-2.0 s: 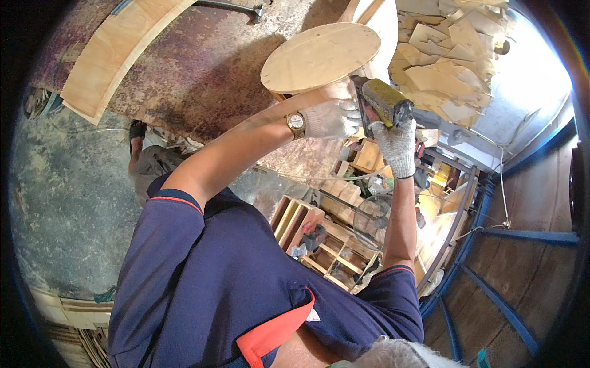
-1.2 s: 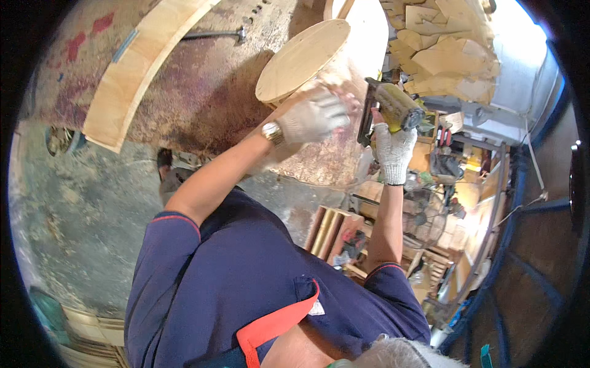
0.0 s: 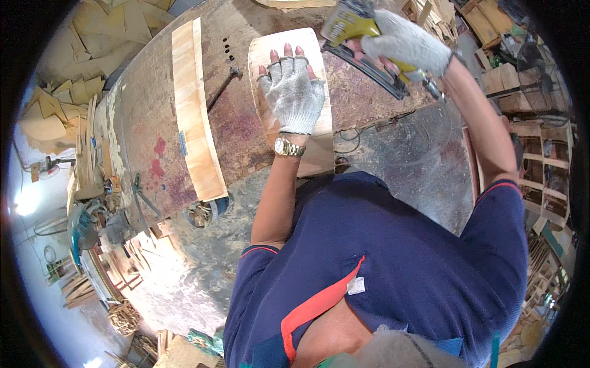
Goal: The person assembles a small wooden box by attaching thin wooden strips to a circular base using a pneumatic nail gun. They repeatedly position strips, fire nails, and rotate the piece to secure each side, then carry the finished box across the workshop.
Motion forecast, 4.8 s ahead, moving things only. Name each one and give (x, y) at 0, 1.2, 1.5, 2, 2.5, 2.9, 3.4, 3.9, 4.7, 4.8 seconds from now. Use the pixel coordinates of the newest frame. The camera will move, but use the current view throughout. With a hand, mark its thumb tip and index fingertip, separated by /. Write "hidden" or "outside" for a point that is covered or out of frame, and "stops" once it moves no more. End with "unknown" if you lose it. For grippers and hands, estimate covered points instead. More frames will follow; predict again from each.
yellow pneumatic nail gun: (355, 29) (334, 45) (337, 50) (334, 56) (285, 41) (298, 41) (336, 33) (342, 35) (348, 38) (347, 39)
oval wooden box frame: (286, 74) (283, 74) (287, 69) (288, 70) (284, 72) (286, 68) (290, 61) (291, 54) (290, 45) (291, 46)
thin flexible plywood strip: (313, 129) (314, 133) (316, 128) (314, 127) (321, 125) (325, 123) (320, 121) (317, 116) (314, 106) (315, 107)
left hand: (309, 69)/(298, 49) (309, 66)/(297, 46) (309, 60)/(296, 40) (309, 61)/(297, 41) (319, 94)/(312, 83) (319, 91)/(313, 84) (315, 82)/(309, 72) (312, 62)/(306, 55) (306, 34)/(300, 32) (308, 32)/(302, 30)
right hand: (357, 49)/(350, 41) (345, 63)/(337, 45) (351, 71)/(344, 45) (353, 79)/(340, 47) (301, 61)/(299, 37) (317, 57)/(313, 34) (350, 54)/(345, 35) (353, 57)/(350, 39) (353, 61)/(362, 44) (352, 61)/(360, 43)

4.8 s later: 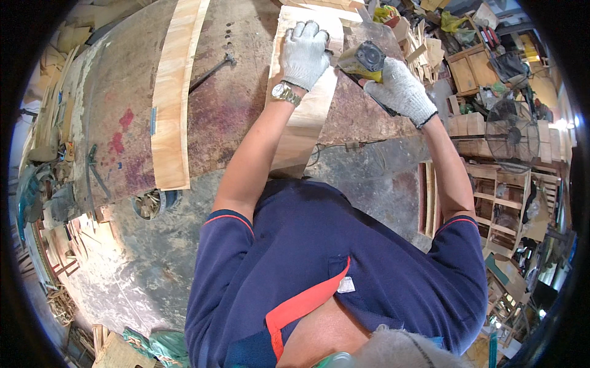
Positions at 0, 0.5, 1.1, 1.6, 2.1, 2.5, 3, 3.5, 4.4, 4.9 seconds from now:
yellow pneumatic nail gun: (363, 63) (361, 61) (331, 27) (343, 26) (365, 35) (344, 35) (354, 36) (380, 54) (345, 100) (367, 105)
oval wooden box frame: (307, 51) (298, 56) (279, 71) (279, 68) (279, 67) (279, 64) (284, 62) (289, 61) (296, 58) (288, 46)
thin flexible plywood strip: (309, 115) (315, 105) (320, 108) (319, 109) (318, 111) (320, 105) (320, 102) (319, 103) (303, 111) (293, 99)
left hand: (328, 44)/(323, 40) (305, 75)/(276, 62) (313, 84)/(285, 70) (316, 76)/(288, 60) (317, 77)/(291, 62) (315, 67)/(290, 56) (310, 57)/(290, 51) (311, 64)/(285, 54) (287, 87)/(268, 86) (277, 56)/(255, 57)
right hand: (362, 83)/(372, 70) (363, 78)/(360, 64) (334, 46)/(330, 35) (338, 52)/(338, 36) (348, 63)/(352, 40) (340, 61)/(330, 39) (363, 59)/(353, 43) (388, 75)/(381, 57) (337, 107)/(343, 85) (301, 65)/(315, 48)

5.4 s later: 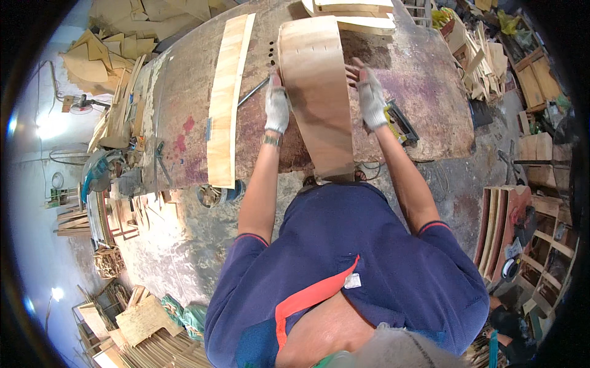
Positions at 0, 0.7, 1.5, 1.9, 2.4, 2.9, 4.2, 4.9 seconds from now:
oval wooden box frame: (311, 64) (319, 79) (312, 34) (325, 84) (320, 81) (313, 78) (312, 83) (331, 75)
thin flexible plywood strip: (321, 106) (320, 123) (321, 113) (277, 114) (264, 103) (218, 130) (300, 3) outside
left hand: (280, 80)/(276, 74) (287, 126)/(285, 112) (291, 52)/(292, 42) (278, 56)/(277, 44) (274, 54)/(269, 41) (283, 35)/(280, 29) (272, 30)/(283, 28) (301, 11)/(306, 9)
right hand: (345, 76)/(352, 58) (348, 115)/(334, 107) (338, 50)/(334, 40) (309, 47)/(313, 39) (301, 35)/(319, 29) (310, 32)/(311, 19) outside (328, 40)/(337, 28)

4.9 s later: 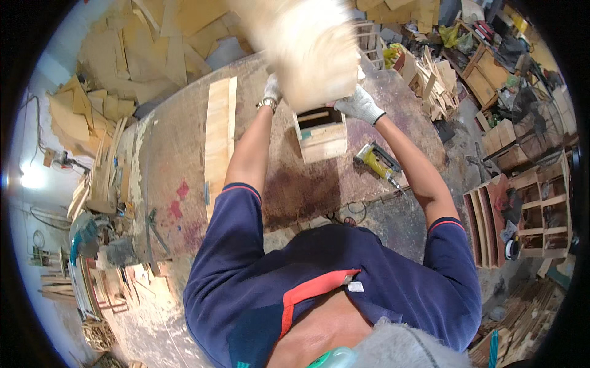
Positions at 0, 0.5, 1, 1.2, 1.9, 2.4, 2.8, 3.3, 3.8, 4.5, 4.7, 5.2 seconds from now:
oval wooden box frame: (321, 129) (319, 128) (324, 125) (324, 120) (326, 128) (316, 107) (316, 96) (316, 96) (316, 95) (315, 107) (312, 104) (308, 108)
thin flexible plywood strip: (309, 46) (291, 51) (322, 59) (369, 79) (414, 158) (343, 163) (336, 162) (335, 159) (334, 161) (335, 164) (330, 149) (332, 150)
left hand: (286, 72)/(289, 70) (283, 90)/(283, 85) (292, 82)/(292, 82) (293, 87)/(290, 85) (309, 108)/(306, 91) (296, 88)/(302, 87) (312, 117)/(302, 95) (307, 119)/(301, 95) (307, 122)/(311, 105) (345, 133)/(322, 94) (341, 121)/(318, 83) (317, 96)/(304, 75)
right hand: (321, 96)/(325, 84) (297, 46)/(301, 53) (353, 45)/(345, 48) (383, 81)/(410, 74) (438, 154)/(435, 150) (361, 140)/(366, 150) (354, 138)/(361, 152) (350, 137)/(358, 150) (348, 136)/(357, 149) (346, 147)/(356, 141) (334, 148)/(353, 130) (289, 135)/(318, 104)

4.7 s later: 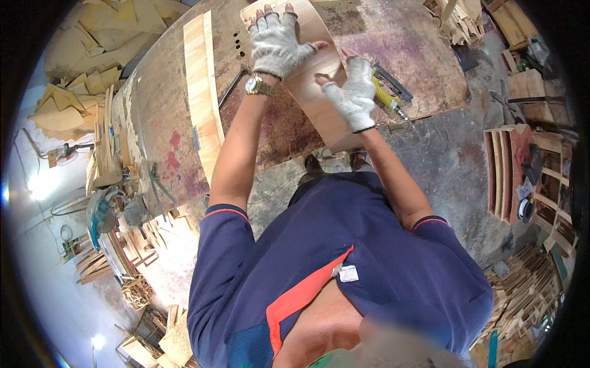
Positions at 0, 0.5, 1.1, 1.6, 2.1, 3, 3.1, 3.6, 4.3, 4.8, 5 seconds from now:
yellow pneumatic nail gun: (387, 90) (387, 90) (387, 90) (367, 76) outside outside outside (278, 5) (248, 26) (214, 57) (225, 45)
oval wooden box frame: (284, 28) (285, 31) (276, 23) (289, 31) (288, 49) (294, 48) (292, 47) (291, 46) (286, 50) (282, 55) (278, 56)
thin flexible plywood strip: (313, 78) (320, 77) (303, 72) (322, 86) (341, 99) (346, 93) (346, 93) (343, 89) (338, 79) (339, 77) (334, 81)
left hand: (325, 43)/(288, 2) (294, 16)/outside (301, 20)/outside (332, 56)/(287, 14) (326, 37)/(296, 15) (328, 43)/(301, 18) (330, 47)/(300, 19) (333, 49)/(302, 19) (322, 51)/(272, 54) (320, 50)/(274, 50) (310, 46)/(282, 45)
right hand: (320, 77)/(343, 53) (266, 65)/(294, 26) (302, 67)/(327, 41) (374, 92)/(382, 74) (390, 7)/outside outside outside (329, 1)/outside (309, 6)/outside (282, 18)/(275, 8) (291, 12)/(284, 5)

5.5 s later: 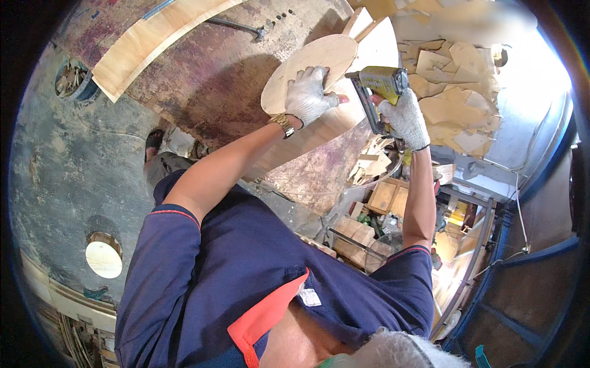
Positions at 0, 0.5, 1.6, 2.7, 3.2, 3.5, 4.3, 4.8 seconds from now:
yellow pneumatic nail gun: (380, 86) (387, 84) (400, 101) (383, 79) (389, 94) (396, 87) (393, 74) (393, 81)
oval wooden box frame: (310, 75) (311, 73) (337, 73) (333, 68) (340, 67) (341, 64) (321, 61) (319, 60)
thin flexible plywood strip: (313, 132) (316, 127) (305, 119) (305, 120) (306, 119) (315, 116) (336, 111) (325, 114)
left hand: (347, 101)/(324, 70) (344, 99)/(326, 67) (330, 93)/(314, 65) (335, 90)/(320, 67) (331, 87)/(313, 71) (344, 81)/(317, 69) (350, 86)/(337, 55) (347, 95)/(346, 48)
right hand: (373, 95)/(375, 84) (377, 95)/(377, 86) (393, 113)/(395, 109) (377, 93)/(380, 83) (384, 106)/(390, 97) (389, 98)/(393, 85) (382, 83)/(384, 73) (378, 92)/(382, 82)

